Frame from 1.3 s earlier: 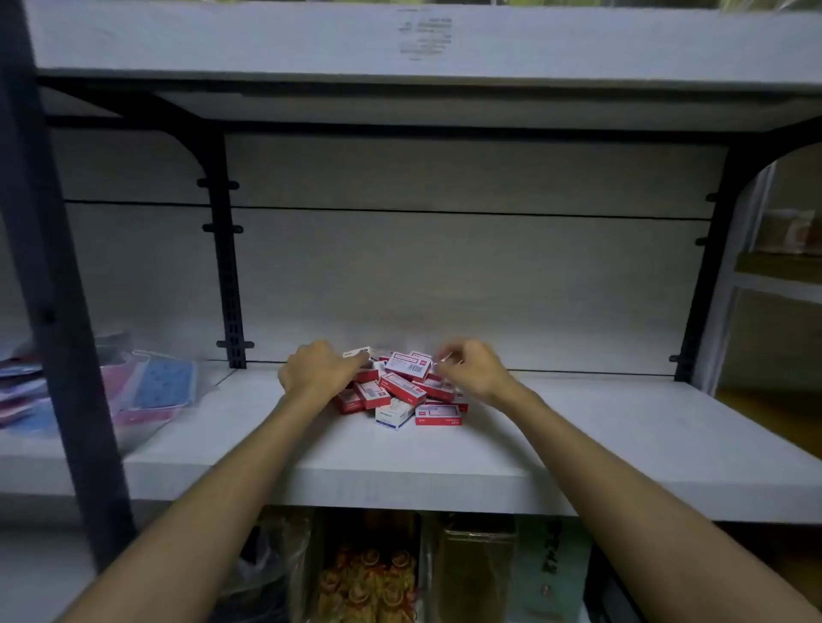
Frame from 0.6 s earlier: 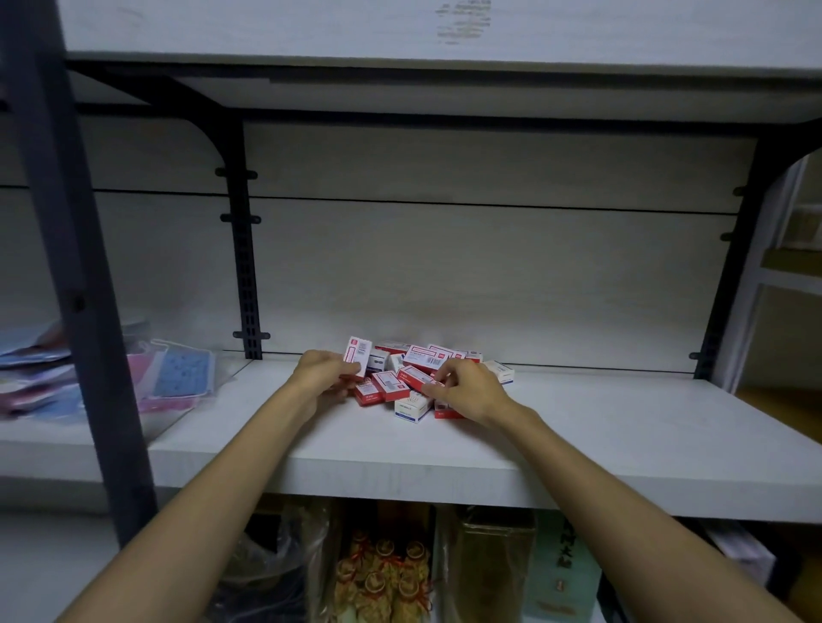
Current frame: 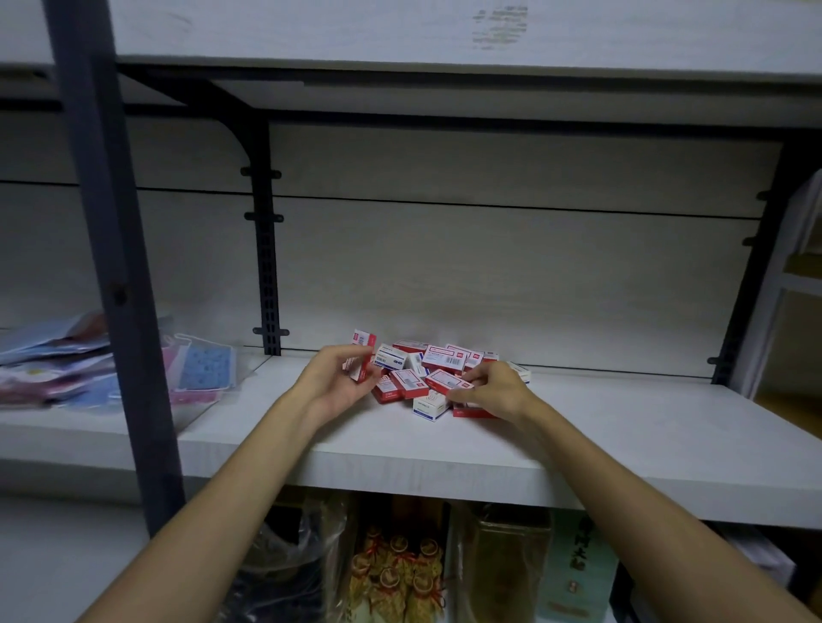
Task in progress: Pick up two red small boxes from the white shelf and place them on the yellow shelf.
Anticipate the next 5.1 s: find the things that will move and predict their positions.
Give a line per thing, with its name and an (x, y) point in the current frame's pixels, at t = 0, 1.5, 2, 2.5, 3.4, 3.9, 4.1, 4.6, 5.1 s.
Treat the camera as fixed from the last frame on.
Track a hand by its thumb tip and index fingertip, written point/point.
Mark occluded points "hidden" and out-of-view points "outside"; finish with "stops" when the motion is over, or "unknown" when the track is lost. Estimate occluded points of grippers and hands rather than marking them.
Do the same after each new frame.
small red and white box: (362, 349) (444, 355) (677, 412) outside outside outside outside outside outside
small red and white box: (448, 383) (510, 378) (743, 432) outside outside outside outside stops
left hand: (376, 357)/(376, 353) (439, 373)/(446, 351) (670, 440)/(657, 393) outside outside outside outside outside outside
right hand: (443, 395)/(460, 384) (510, 403)/(515, 368) (747, 462)/(745, 416) outside outside outside outside outside outside

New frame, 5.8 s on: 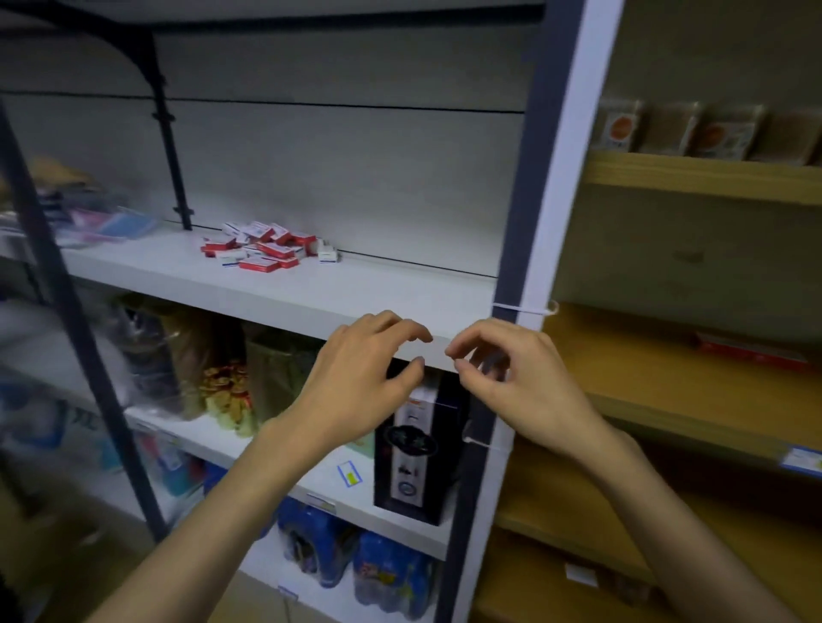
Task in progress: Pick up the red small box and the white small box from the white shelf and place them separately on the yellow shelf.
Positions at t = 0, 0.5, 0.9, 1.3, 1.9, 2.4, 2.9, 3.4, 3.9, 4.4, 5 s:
small red and white box: (220, 243) (220, 243) (220, 243) (220, 243) (222, 246) (212, 248) (177, 230) (179, 236) (218, 250) (330, 309) (617, 405)
small white box with blue stripe: (231, 256) (231, 256) (231, 256) (231, 256) (231, 256) (228, 254) (209, 250) (216, 231) (240, 251) (345, 313) (699, 425)
left hand: (421, 355)/(427, 336) (272, 304)/(283, 287) (221, 266)/(233, 254) (211, 245)/(221, 238) (212, 252)/(228, 232) (204, 260)/(218, 239) (177, 243)/(182, 225) (176, 252)/(183, 229) (210, 263)/(223, 239) (316, 334)/(332, 303) (630, 421)/(634, 386)
right hand: (458, 363)/(448, 357) (307, 291)/(300, 288) (259, 253)/(261, 250) (257, 245)/(259, 243) (238, 245)/(239, 245) (217, 251)/(238, 251) (207, 265)/(220, 239) (226, 237)/(232, 228) (241, 264)/(263, 249) (341, 318)/(382, 314) (689, 446)/(710, 411)

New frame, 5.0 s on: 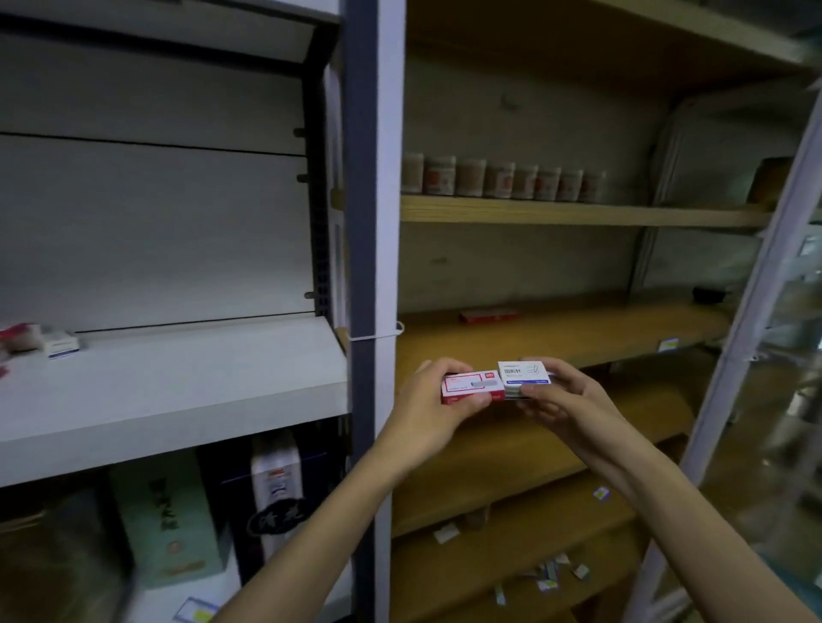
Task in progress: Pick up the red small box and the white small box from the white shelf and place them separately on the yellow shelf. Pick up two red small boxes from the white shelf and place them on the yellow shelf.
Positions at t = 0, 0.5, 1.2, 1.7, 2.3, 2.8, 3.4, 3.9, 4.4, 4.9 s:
small red and white box: (471, 385) (508, 331) (492, 321) (490, 321) (487, 321) (487, 321) (487, 321) hidden hidden hidden
small white box with blue stripe: (524, 376) (569, 329) (579, 315) (616, 302) (621, 294) (647, 289) hidden hidden hidden hidden
left hand: (487, 393)/(476, 367) (518, 334)/(505, 319) (498, 322)/(482, 312) (538, 318)/(529, 302) (583, 321)/(576, 309) (558, 326)/(544, 311) (438, 395)/(423, 379) (129, 467)/(116, 448) outside outside
right hand: (521, 392)/(517, 365) (566, 338)/(561, 322) (569, 325)/(561, 312) (605, 308)/(597, 297) (607, 300)/(600, 295) (577, 317)/(565, 309) (435, 397)/(422, 395) (172, 434)/(156, 433) outside outside

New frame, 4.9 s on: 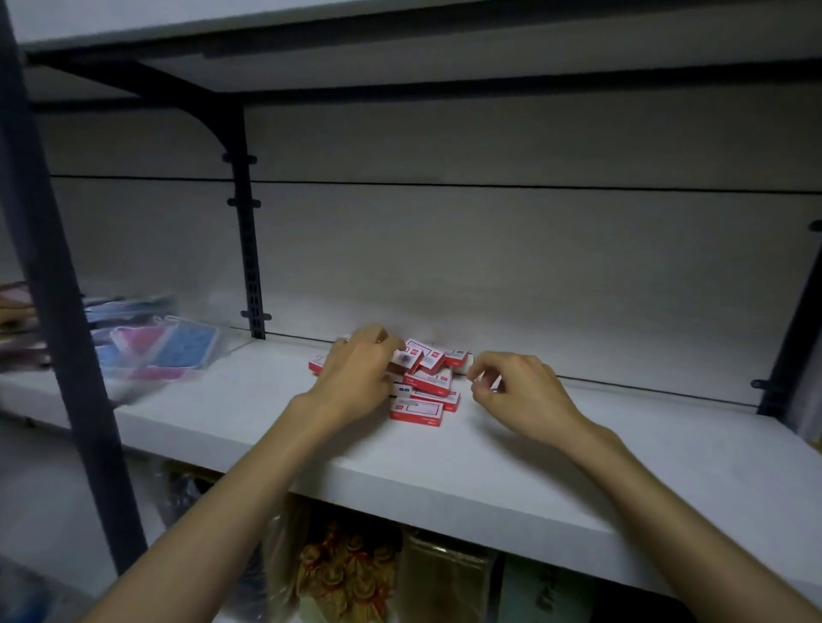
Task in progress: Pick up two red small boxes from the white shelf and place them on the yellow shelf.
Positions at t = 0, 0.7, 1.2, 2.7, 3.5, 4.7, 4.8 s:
small red and white box: (402, 361) (374, 325) (382, 328) (358, 354) (535, 435) outside outside
small red and white box: (425, 356) (419, 353) (420, 349) (431, 366) (648, 469) outside outside
left hand: (393, 371)/(404, 341) (370, 325)/(376, 320) (383, 335)/(386, 325) (358, 358)/(377, 340) (545, 468)/(550, 414) outside outside
right hand: (478, 383)/(470, 378) (418, 360)/(436, 356) (428, 348)/(436, 355) (430, 375)/(438, 357) (663, 505)/(667, 445) outside outside

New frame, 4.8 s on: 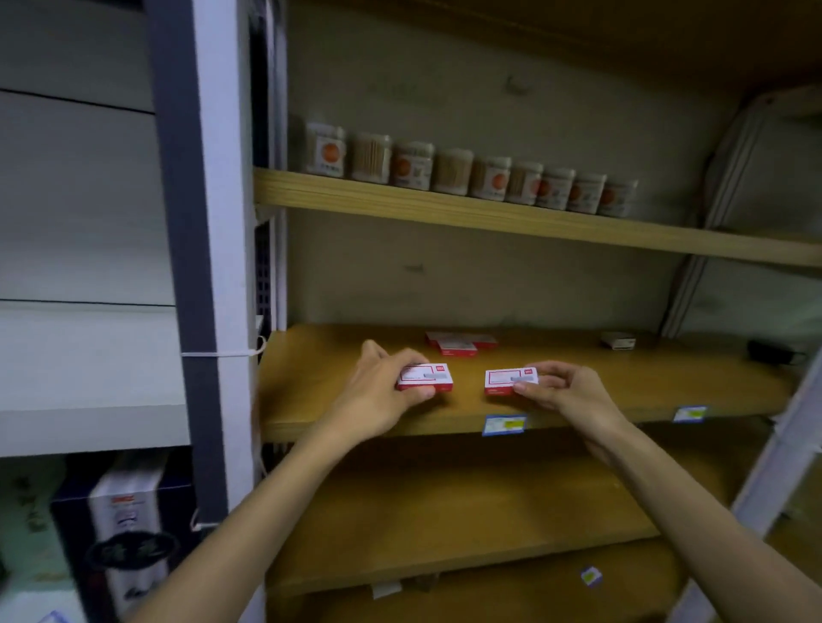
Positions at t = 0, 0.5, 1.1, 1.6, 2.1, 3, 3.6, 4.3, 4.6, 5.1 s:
small red and white box: (425, 376) (429, 364) (451, 359) stops
small red and white box: (511, 379) (505, 354) (487, 346) stops
left hand: (433, 387)/(429, 359) (441, 369)/(431, 350) (457, 362)/(442, 341) (460, 360)/(441, 336) (384, 391)/(376, 374) outside outside outside outside outside
right hand: (515, 390)/(522, 372) (510, 358)/(518, 346) (492, 352)/(501, 347) (502, 362)/(495, 348) (404, 367)/(401, 363) outside outside outside outside outside

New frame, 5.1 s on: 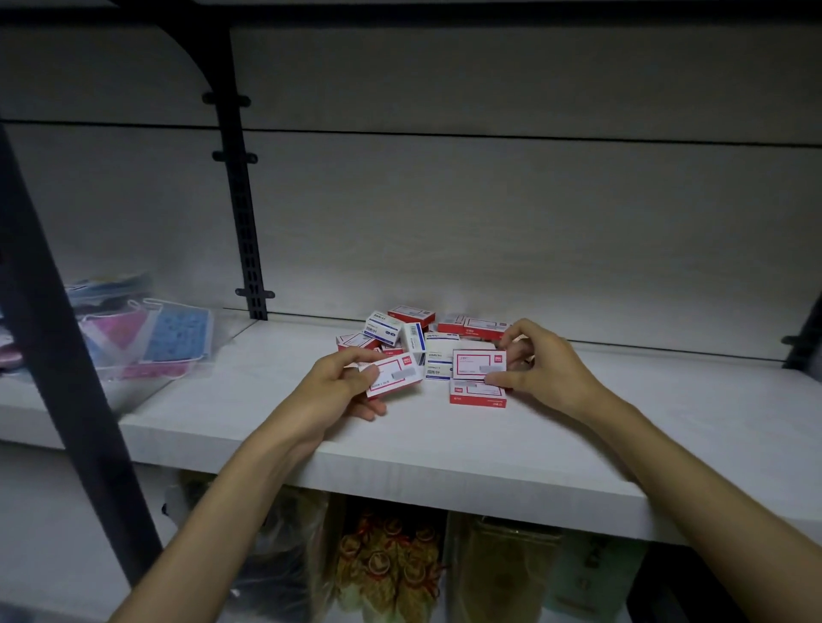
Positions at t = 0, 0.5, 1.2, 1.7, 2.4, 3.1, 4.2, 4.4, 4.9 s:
small red and white box: (392, 374) (392, 366) (637, 441) outside outside outside outside stops
small red and white box: (479, 364) (513, 358) (793, 475) outside outside outside outside outside outside
left hand: (374, 369)/(389, 360) (376, 363)/(397, 350) (651, 485)/(652, 421) outside outside outside outside outside outside
right hand: (485, 381)/(503, 352) (521, 370)/(524, 346) (817, 521)/(806, 449) outside outside outside outside outside outside

